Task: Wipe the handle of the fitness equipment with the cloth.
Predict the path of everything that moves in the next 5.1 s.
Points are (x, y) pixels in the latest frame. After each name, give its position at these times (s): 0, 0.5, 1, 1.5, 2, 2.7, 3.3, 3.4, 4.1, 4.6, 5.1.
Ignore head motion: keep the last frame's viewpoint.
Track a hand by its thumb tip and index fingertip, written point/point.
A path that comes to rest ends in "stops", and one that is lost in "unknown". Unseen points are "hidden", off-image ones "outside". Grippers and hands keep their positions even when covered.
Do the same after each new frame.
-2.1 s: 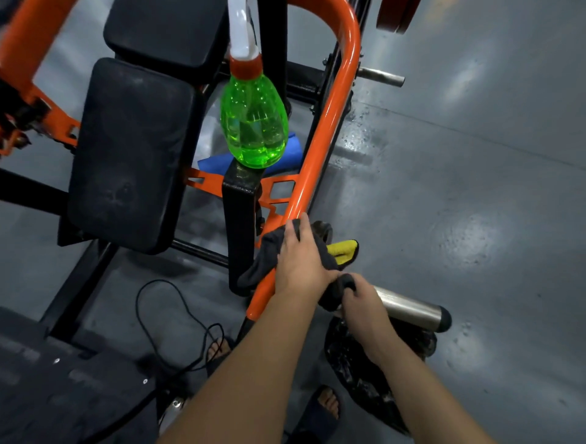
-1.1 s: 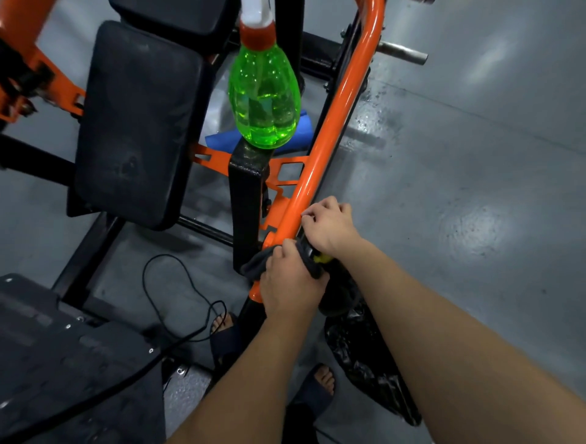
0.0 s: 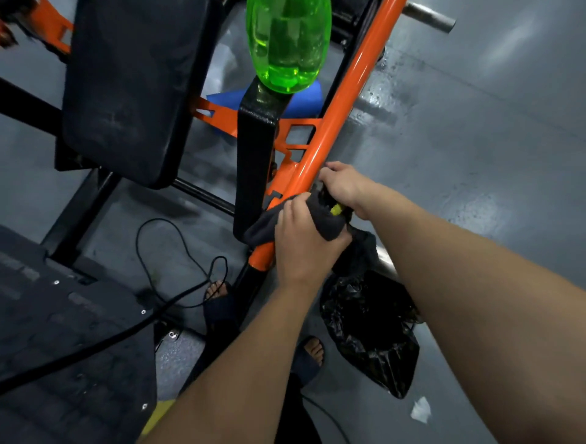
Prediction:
dark grey and yellow cloth: (322, 222) (343, 217) (331, 208) (314, 228) (345, 229) (318, 234) (322, 222) (314, 242) (320, 231) (322, 217) (317, 232)
small black weight plate: hidden hidden hidden (328, 196) (329, 199) (331, 203) (321, 212) (319, 214) (325, 201) (329, 192) (328, 199)
left hand: (343, 226)/(317, 206) (347, 199)/(319, 178) (354, 209)/(317, 195) (336, 256)/(302, 235) (361, 215)/(309, 165) (333, 238)/(302, 199) (332, 230)/(309, 196) (326, 251)/(301, 215) (331, 237)/(306, 212) (339, 228)/(304, 196) (326, 244)/(294, 217)
right hand: (318, 172)/(313, 172) (332, 169)/(321, 182) (317, 187)/(313, 197) (332, 175)/(325, 184) (318, 171)/(351, 176) (326, 178)/(325, 182) (314, 173)/(313, 195) (312, 173)/(315, 197) (308, 172)/(311, 199) (330, 153)/(319, 176) (325, 158)/(325, 179)

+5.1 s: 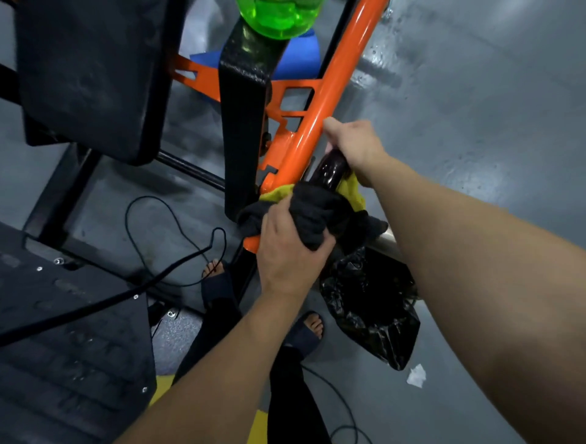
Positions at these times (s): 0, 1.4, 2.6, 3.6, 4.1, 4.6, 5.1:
dark grey and yellow cloth: (318, 212) (323, 211) (332, 228) (326, 227) (319, 230) (312, 229) (307, 232)
small black weight plate: (329, 174) (331, 167) (324, 177) (326, 182) (325, 181) (322, 189) (306, 199)
left hand: (327, 225)/(291, 195) (332, 234)/(298, 175) (336, 222)/(307, 167) (316, 229)/(297, 210) (320, 237)/(288, 205) (323, 244)/(289, 211) (316, 246)/(292, 219)
right hand: (326, 126)/(325, 151) (325, 126)/(311, 162) (331, 120)/(325, 147) (359, 128)/(335, 146) (330, 126)/(333, 146) (320, 144)/(321, 163) (308, 162)/(312, 184)

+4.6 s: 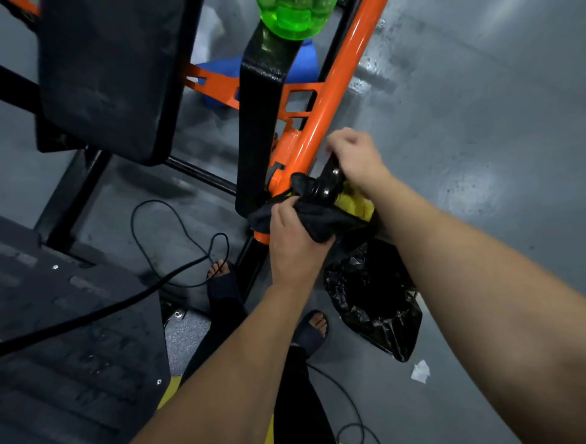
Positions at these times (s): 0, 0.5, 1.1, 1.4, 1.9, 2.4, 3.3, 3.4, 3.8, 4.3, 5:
dark grey and yellow cloth: (320, 219) (315, 222) (317, 228) (322, 223) (325, 207) (315, 226) (328, 223) (314, 225) (328, 221) (331, 220) (312, 225)
small black weight plate: (329, 181) (314, 190) (320, 199) (329, 178) (329, 168) (320, 187) (332, 178) (316, 192) (333, 175) (330, 174) (324, 185)
left hand: (331, 232)/(299, 202) (324, 234)/(301, 210) (328, 246)/(297, 212) (320, 235)/(297, 211) (328, 222)/(306, 203) (328, 246)/(300, 211) (326, 243)/(300, 210) (328, 244)/(301, 210) stops
right hand: (326, 140)/(327, 157) (316, 155)/(320, 176) (310, 159)/(323, 176) (359, 124)/(344, 134) (321, 139)/(321, 151) (314, 155)/(314, 171) (344, 103)/(330, 122) (314, 155)/(315, 179) (367, 129)/(359, 131) (371, 132)/(361, 144) (316, 165)/(312, 165)

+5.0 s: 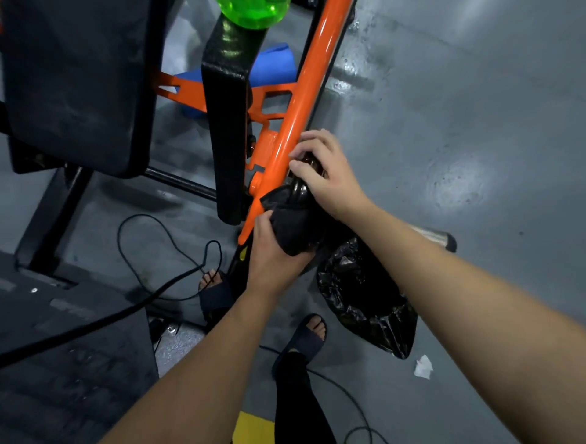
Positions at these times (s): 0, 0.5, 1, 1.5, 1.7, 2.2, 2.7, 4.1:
dark grey and yellow cloth: (295, 225) (302, 212) (299, 216) (316, 229) (346, 239) (467, 151) (493, 131) (362, 201)
small black weight plate: (303, 183) (313, 167) (300, 182) (391, 144) stops
left hand: (315, 245)/(284, 212) (313, 236)/(283, 204) (315, 236)/(284, 205) (306, 246)/(280, 237) (372, 205)/(346, 218) (440, 127)/(429, 106) (441, 148)/(459, 64) (338, 187)/(328, 177)
right hand: (293, 163)/(289, 163) (334, 173)/(332, 178) (292, 134)/(297, 163) (339, 205)/(329, 201) (369, 184)/(343, 200) (494, 177)/(513, 156) (531, 159)/(520, 121) (360, 218)/(375, 194)

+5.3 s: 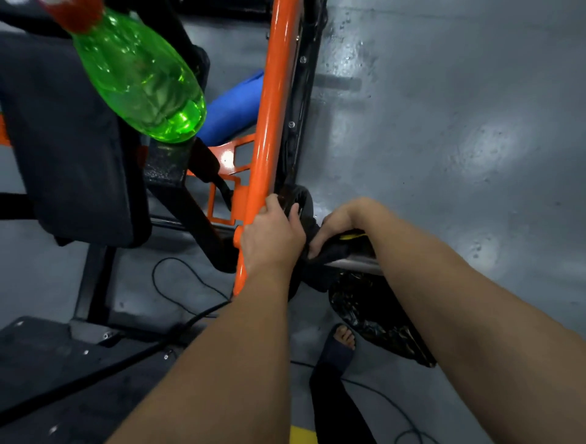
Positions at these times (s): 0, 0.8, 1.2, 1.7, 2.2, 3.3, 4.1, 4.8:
dark grey and yellow cloth: (325, 254) (342, 267) (338, 264) (332, 260) (356, 252) (347, 267) (316, 259) (339, 264)
left hand: (293, 203)/(276, 198) (292, 203)/(273, 200) (293, 205)/(274, 201) (293, 202)/(274, 198) (293, 203)/(276, 202) (293, 204)/(276, 198) (292, 199)/(275, 202) (300, 196)/(292, 197)
right hand: (311, 263)/(323, 264) (309, 272)/(319, 249) (309, 267)/(329, 247) (313, 270)/(326, 261) (319, 277)/(332, 237) (309, 255)/(320, 266) (320, 271)/(331, 245) (311, 257)/(329, 245)

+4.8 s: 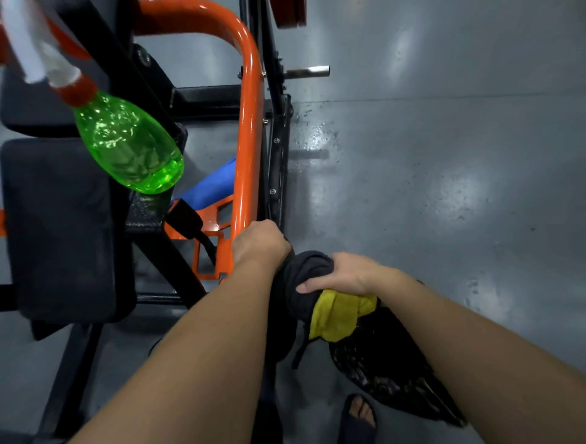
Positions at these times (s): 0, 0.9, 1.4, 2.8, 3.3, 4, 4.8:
dark grey and yellow cloth: (325, 298) (333, 284) (311, 300) (314, 292) (402, 292) (395, 285) (331, 278)
right hand: (295, 291)/(314, 283) (326, 331)/(322, 286) (286, 297)/(305, 297) (302, 302)/(301, 293) (398, 279)/(410, 285) (384, 255)/(396, 265) (308, 259)/(324, 268)

